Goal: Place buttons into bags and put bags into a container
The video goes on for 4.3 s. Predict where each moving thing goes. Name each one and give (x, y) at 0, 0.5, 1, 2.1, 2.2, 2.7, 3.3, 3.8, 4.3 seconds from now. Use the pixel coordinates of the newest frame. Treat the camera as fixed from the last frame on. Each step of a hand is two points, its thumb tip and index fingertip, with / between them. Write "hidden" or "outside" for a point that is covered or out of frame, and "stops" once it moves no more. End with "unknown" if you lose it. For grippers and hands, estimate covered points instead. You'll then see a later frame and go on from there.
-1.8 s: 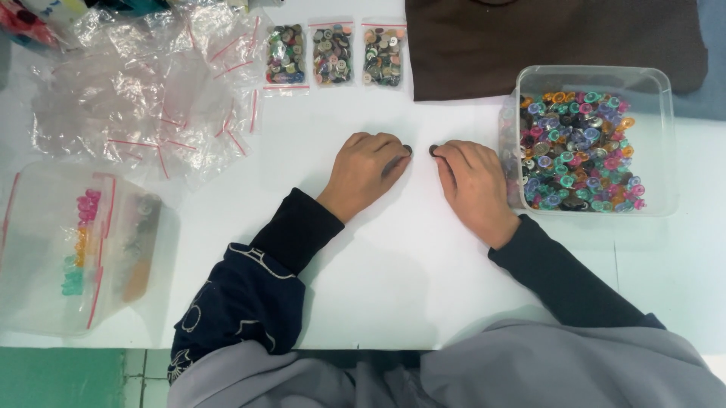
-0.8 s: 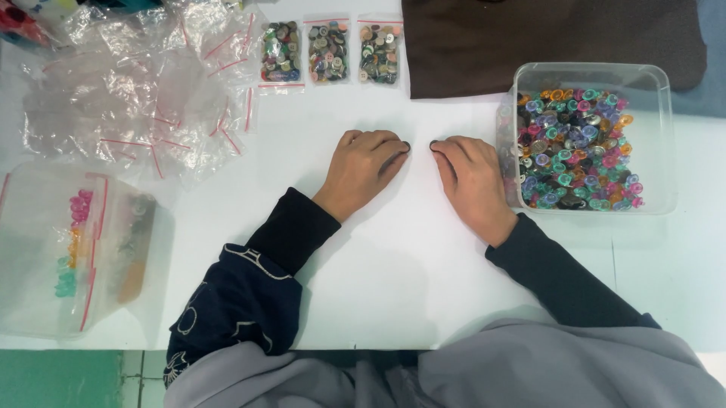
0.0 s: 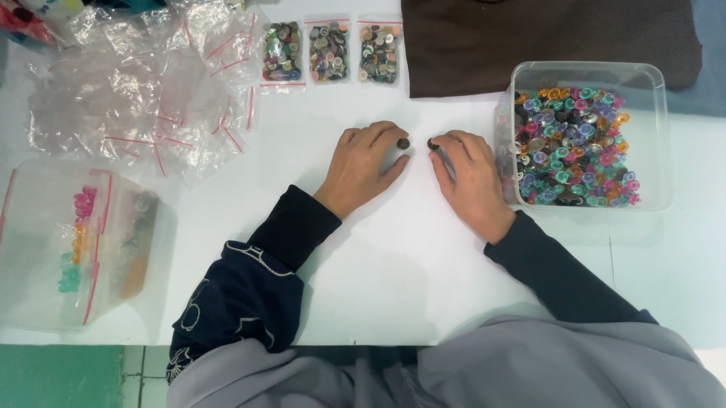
dark round metal button: hidden hidden hidden hidden hidden (567, 95) (383, 155) (377, 142) (376, 140)
left hand: (404, 157)/(406, 136) (533, 158)/(536, 147) (516, 132)/(525, 132) (511, 127)/(535, 122) (519, 124)/(538, 125) (515, 122)/(519, 118) (344, 157)/(346, 152) (353, 156)/(349, 152) (350, 154)/(354, 147)
right hand: (432, 153)/(434, 141) (571, 129)/(549, 116) (542, 146)/(543, 134) (563, 123)/(560, 107) (568, 116)/(560, 109) (574, 97)/(574, 93) (384, 162)/(386, 158) (377, 150)/(379, 146) (378, 146)/(376, 142)

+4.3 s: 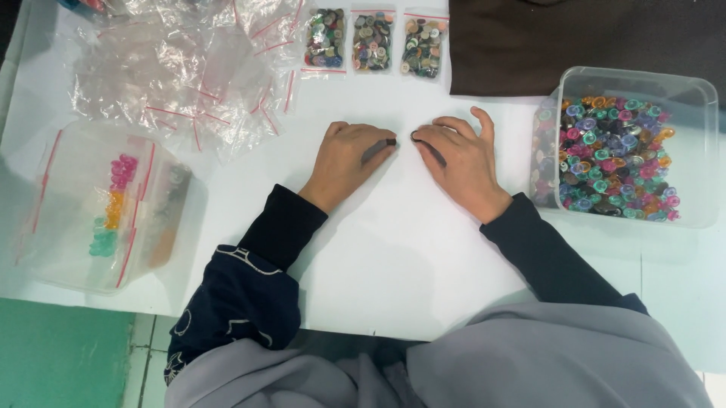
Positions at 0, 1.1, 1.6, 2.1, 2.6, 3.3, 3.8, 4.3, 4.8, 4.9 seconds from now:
dark round metal button: hidden hidden hidden hidden hidden hidden hidden (597, 121) (488, 151) (469, 158)
left hand: (389, 148)/(394, 141) (386, 146)/(390, 133) (390, 147)/(390, 128) (392, 148)/(390, 128) (497, 178)/(492, 153) (560, 176)/(553, 160) (554, 165)/(561, 183) (591, 139)/(596, 142) (447, 151)/(448, 150) (439, 158)/(439, 157)
right hand: (418, 142)/(416, 138) (416, 144)/(416, 137) (433, 147)/(447, 129) (439, 145)/(449, 130) (478, 158)/(484, 146) (584, 166)/(583, 164) (609, 149)/(590, 152) (595, 133)/(591, 119) (483, 155)/(487, 149) (472, 163)/(472, 162)

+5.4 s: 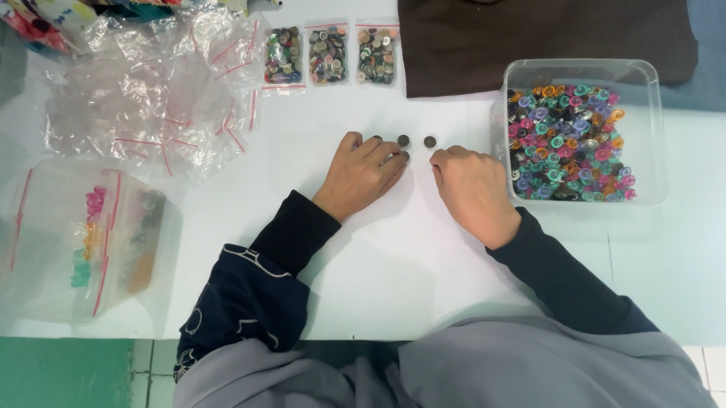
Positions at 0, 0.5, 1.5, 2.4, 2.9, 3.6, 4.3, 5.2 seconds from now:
dark round metal button: hidden hidden hidden hidden hidden hidden (431, 106) (348, 155)
dark round metal button: hidden hidden hidden hidden hidden hidden (500, 116) (377, 153)
left hand: (401, 164)/(400, 160) (399, 163)/(401, 157) (503, 163)/(500, 151) (506, 137)/(518, 151) (517, 125)/(529, 133) (539, 134)/(545, 152) (434, 114)/(436, 103) (344, 165)/(346, 161)
right hand: (440, 168)/(440, 174) (435, 161)/(433, 163) (538, 153)/(535, 139) (580, 142)/(545, 152) (581, 127)/(553, 128) (593, 119)/(561, 126) (501, 133)/(502, 110) (378, 159)/(378, 159)

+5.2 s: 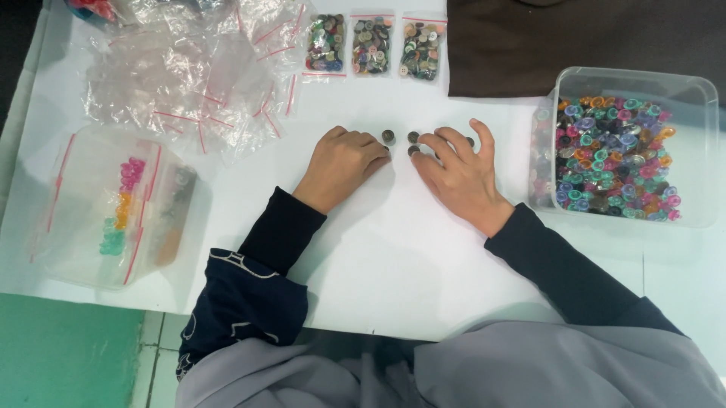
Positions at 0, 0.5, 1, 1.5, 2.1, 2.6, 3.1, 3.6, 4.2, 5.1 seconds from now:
left hand: (381, 159)/(383, 156) (380, 157)/(385, 152) (394, 154)/(397, 137) (591, 164)/(599, 156) (555, 141)/(567, 142) (554, 132)/(593, 122) (554, 116)/(558, 131) (553, 122)/(581, 113) (614, 104)/(618, 103) (605, 81)/(590, 78)
right hand: (417, 156)/(417, 157) (417, 156)/(418, 154) (420, 160)/(425, 151) (603, 163)/(603, 138) (580, 166)/(583, 149) (637, 142)/(609, 145) (594, 133)/(587, 124) (589, 131)/(590, 130) (626, 116)/(634, 113) (576, 122)/(573, 121)

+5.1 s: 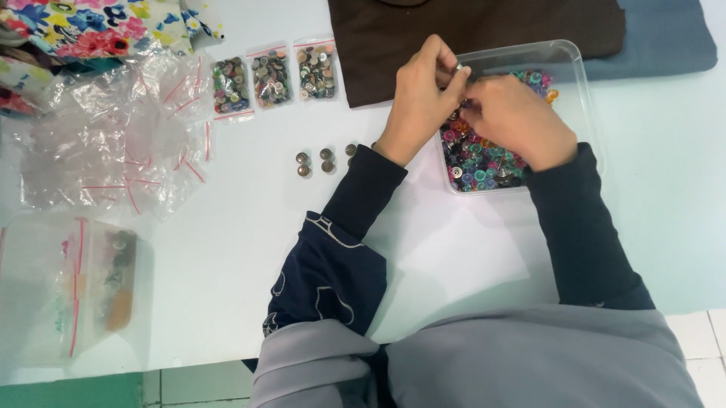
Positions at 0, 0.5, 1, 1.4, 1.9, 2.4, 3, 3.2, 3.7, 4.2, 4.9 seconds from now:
dark round metal button: (461, 69) (461, 64) (334, 120) (250, 180) (265, 188) hidden hidden hidden hidden hidden (263, 177)
dark round metal button: hidden hidden (390, 143) (286, 174) (276, 162) (275, 172) (277, 182) stops
small clear zip bag: hidden hidden hidden hidden hidden hidden hidden hidden (197, 172) (223, 175) (230, 209)
left hand: (465, 71)/(449, 72) (473, 72)/(473, 58) (335, 128)/(340, 115) (254, 182)/(250, 176) (275, 192)/(271, 185) (269, 192)/(267, 187) (237, 188)/(233, 174) (205, 194)/(198, 181) (212, 198)/(209, 200) (213, 196)/(209, 199) (230, 202)/(235, 193)
right hand: (465, 110)/(465, 109) (483, 93)/(486, 104) (389, 157)/(381, 143) (287, 182)/(279, 170) (281, 164)/(270, 157) (279, 173)/(271, 165) (264, 176)/(253, 165) (219, 196)/(213, 179) (208, 197)/(207, 175) (238, 194)/(239, 187) (251, 194)/(251, 190)

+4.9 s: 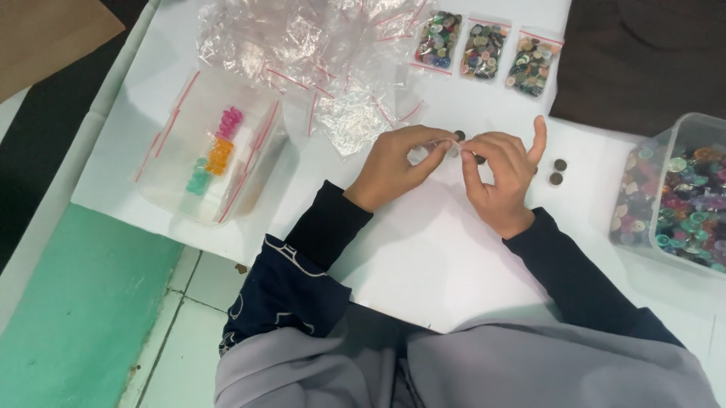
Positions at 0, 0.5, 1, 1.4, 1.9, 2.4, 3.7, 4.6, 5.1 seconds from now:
dark round metal button: (453, 147) (453, 147) (453, 147) (453, 147) (451, 154) (480, 141) hidden hidden hidden
small clear zip bag: (437, 153) (451, 163) (452, 157) (432, 136) (429, 143) (460, 161) (448, 147) (456, 163) (465, 151)
left hand: (451, 147)/(458, 141) (464, 140)/(483, 163) (459, 140)/(476, 148) (432, 110)/(448, 127) (420, 102)/(444, 114) (464, 147)/(481, 140) (439, 114)/(464, 124) (453, 129)/(476, 139) (472, 108)/(481, 130)
right hand: (463, 148)/(463, 145) (479, 153)/(472, 149) (474, 166)/(471, 153) (479, 147)/(480, 123) (457, 162)/(451, 156) (488, 146)/(488, 140) (483, 158)/(474, 152) (526, 148)/(519, 129) (516, 148)/(510, 141)

